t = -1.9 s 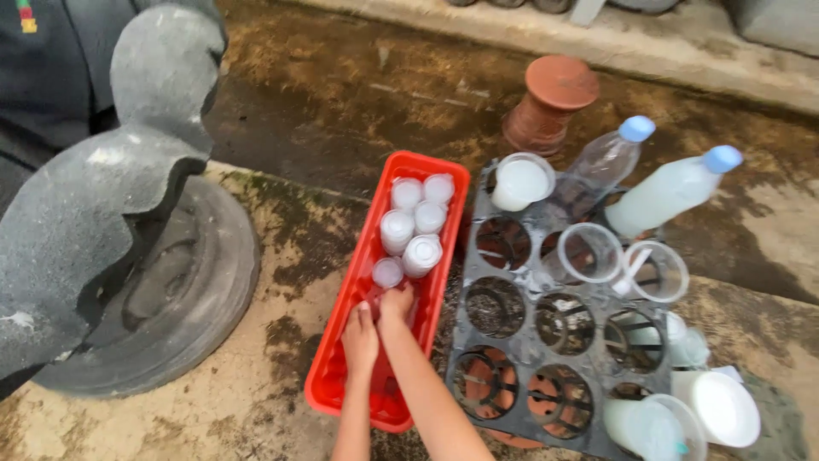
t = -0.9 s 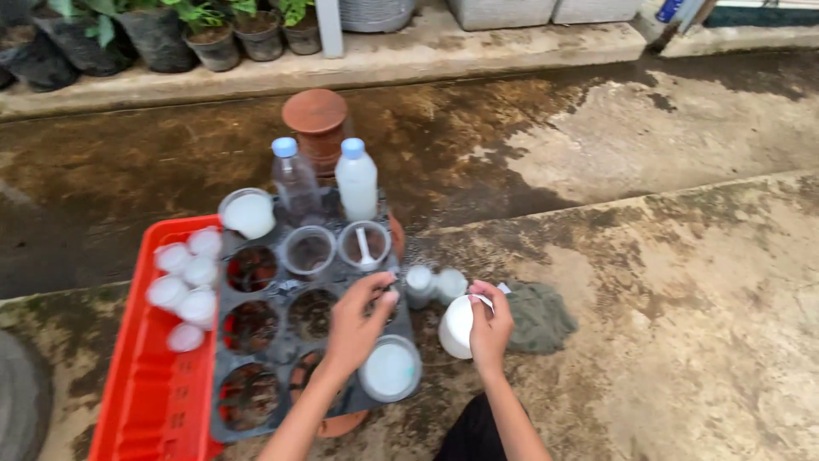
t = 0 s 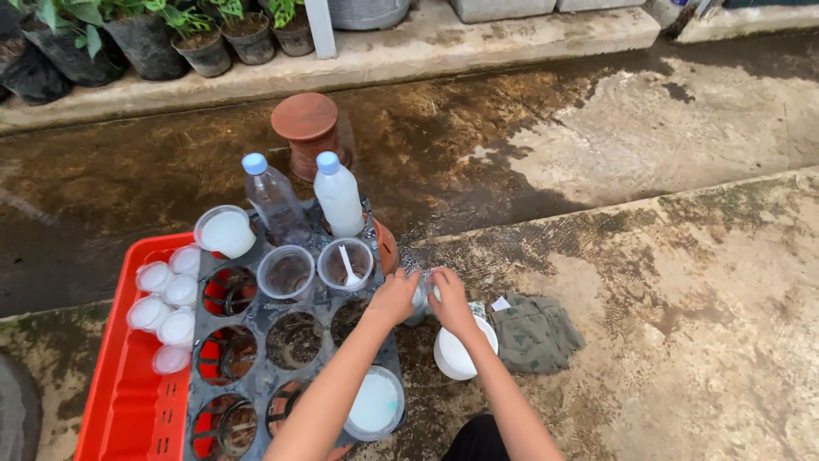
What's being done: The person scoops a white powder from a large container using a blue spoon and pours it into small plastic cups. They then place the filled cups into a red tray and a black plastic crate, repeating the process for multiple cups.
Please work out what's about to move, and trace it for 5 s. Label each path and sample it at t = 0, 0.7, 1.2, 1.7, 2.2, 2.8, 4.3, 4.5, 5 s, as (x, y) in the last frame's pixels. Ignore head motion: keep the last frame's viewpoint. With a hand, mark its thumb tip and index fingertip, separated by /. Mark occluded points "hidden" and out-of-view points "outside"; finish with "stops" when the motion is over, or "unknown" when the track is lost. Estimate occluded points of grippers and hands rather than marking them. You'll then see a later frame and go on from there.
small clear plastic cup with hinged lid: (424, 293) (319, 393) (333, 412) (334, 411) (334, 407) (329, 411) (329, 408) (326, 406) (333, 405)
turquoise plastic spoon: (389, 410) (389, 410) (387, 409) (385, 407) (397, 406) (391, 394) (349, 426) (391, 399) (387, 403)
left hand: (407, 299)/(414, 273) (304, 365)/(325, 361) (310, 390)/(337, 382) (309, 391)/(337, 382) (304, 389)/(336, 375) (303, 394)/(331, 377) (295, 395)/(326, 377) (292, 396)/(325, 385) (300, 391)/(332, 381)
right hand: (430, 293)/(429, 284) (384, 371)/(376, 347) (399, 401)/(399, 391) (402, 389)/(394, 379) (415, 403)/(407, 401) (437, 390)/(430, 383) (391, 441)/(386, 429) (434, 407)/(428, 401) (428, 398)/(420, 395)

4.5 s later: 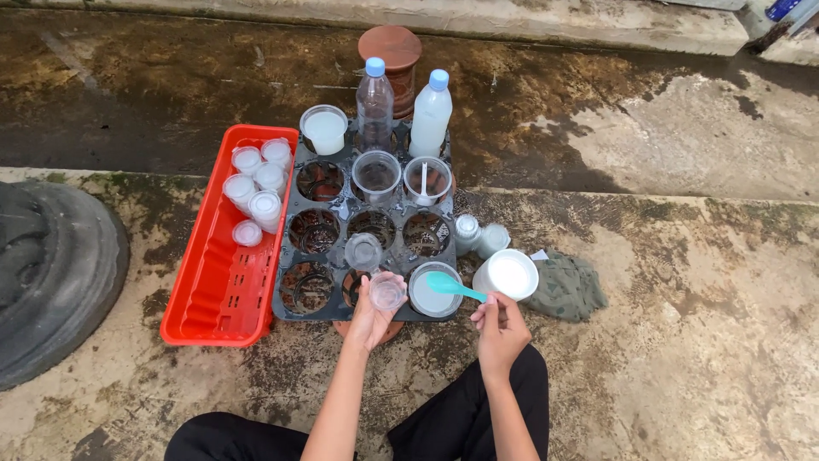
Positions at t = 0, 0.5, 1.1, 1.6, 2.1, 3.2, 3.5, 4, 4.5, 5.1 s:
turquoise plastic spoon: (456, 287) (445, 296) (439, 291) (406, 297) (452, 294) (431, 291) (411, 296) (454, 289) stops
right hand: (491, 300)/(486, 295) (480, 299)/(473, 296) (481, 295)/(474, 289) (429, 323)/(428, 311) (484, 304)/(481, 299) (474, 296)/(467, 293) (438, 313)/(437, 305) (488, 303)/(485, 298) (480, 299)/(471, 297) (490, 298)/(483, 293)

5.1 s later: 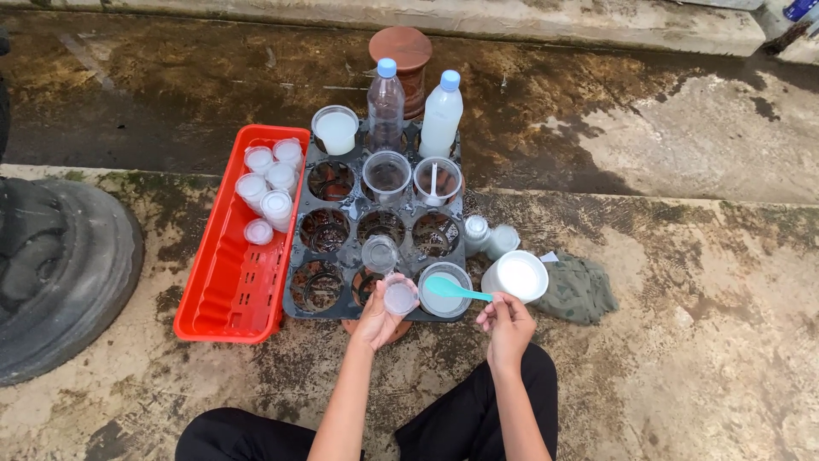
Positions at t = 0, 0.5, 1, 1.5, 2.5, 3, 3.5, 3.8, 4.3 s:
turquoise plastic spoon: (457, 291) (434, 291) (436, 291) (456, 294) (458, 291) (434, 292) (420, 299) (451, 286) (455, 297)
right hand: (498, 299)/(491, 293) (474, 293)/(465, 291) (468, 310)/(469, 301) (494, 298)/(487, 295) (499, 297)/(492, 292) (473, 293)/(463, 291) (442, 325)/(441, 315) (489, 305)/(487, 299) (489, 300)/(481, 298)

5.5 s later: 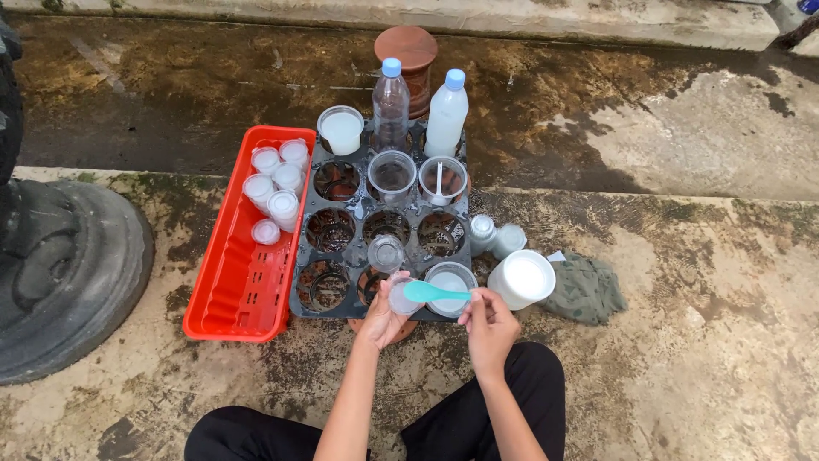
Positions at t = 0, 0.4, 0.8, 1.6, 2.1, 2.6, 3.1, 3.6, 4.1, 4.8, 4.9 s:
turquoise plastic spoon: (436, 293) (419, 297) (468, 288) (460, 292) (450, 291) (418, 294) (463, 291) (458, 292) (457, 288) (426, 292) (432, 291)
right hand: (476, 294)/(468, 292) (442, 324)/(441, 311) (504, 300)/(501, 295) (501, 297)/(494, 292) (493, 293)/(485, 288) (441, 314)/(438, 303) (501, 295)/(493, 293) (495, 293)/(486, 291) (500, 291)/(492, 287) (451, 312)/(453, 302) (460, 309)/(463, 301)

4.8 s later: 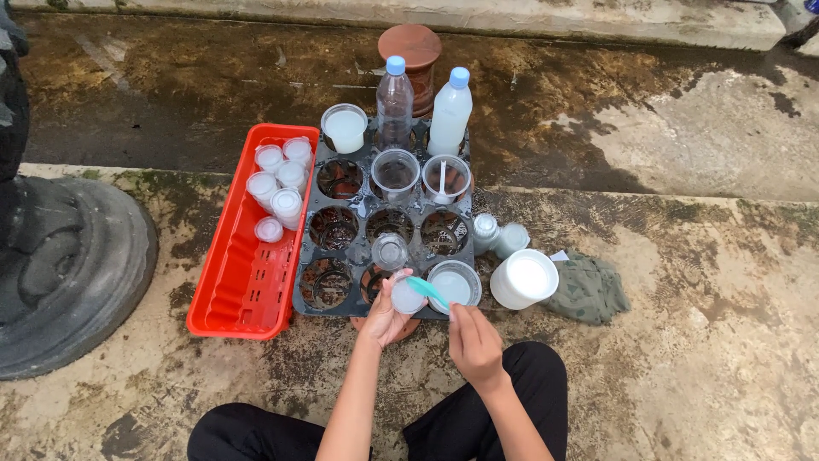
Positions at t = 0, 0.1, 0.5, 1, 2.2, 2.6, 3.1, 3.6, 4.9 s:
turquoise plastic spoon: (429, 292) (435, 291) (465, 294) (462, 291) (432, 289) (459, 285) (464, 297) (463, 298) (457, 302)
right hand: (453, 312)/(455, 303) (463, 309)/(465, 301) (498, 301)/(494, 296) (500, 292)/(489, 291) (465, 308)/(461, 298) (497, 299)/(495, 290) (483, 299)/(482, 291) (481, 296)/(475, 290) (467, 300)/(463, 296)

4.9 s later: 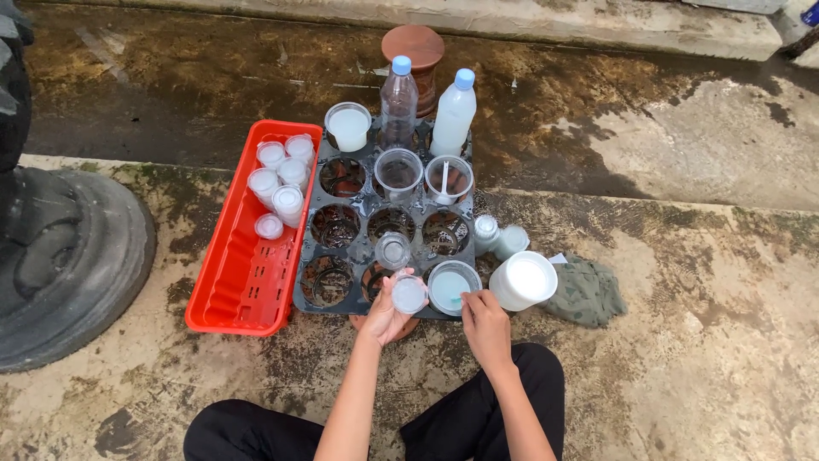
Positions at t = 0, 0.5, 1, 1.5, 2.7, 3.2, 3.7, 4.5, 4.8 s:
left hand: (383, 275)/(411, 269) (383, 274)/(412, 269) (384, 274)/(412, 268) (377, 272)/(413, 267) (403, 288)/(410, 268) (401, 287)/(408, 268) (401, 288)/(408, 269) (405, 290)/(411, 270) (407, 292)/(412, 272)
right hand: (468, 300)/(463, 297) (470, 296)/(469, 287) (414, 254)/(412, 229) (415, 282)/(409, 280) (406, 312)/(404, 292) (408, 306)/(402, 291) (407, 304)/(400, 290) (425, 312)/(413, 290) (439, 273)/(436, 250)

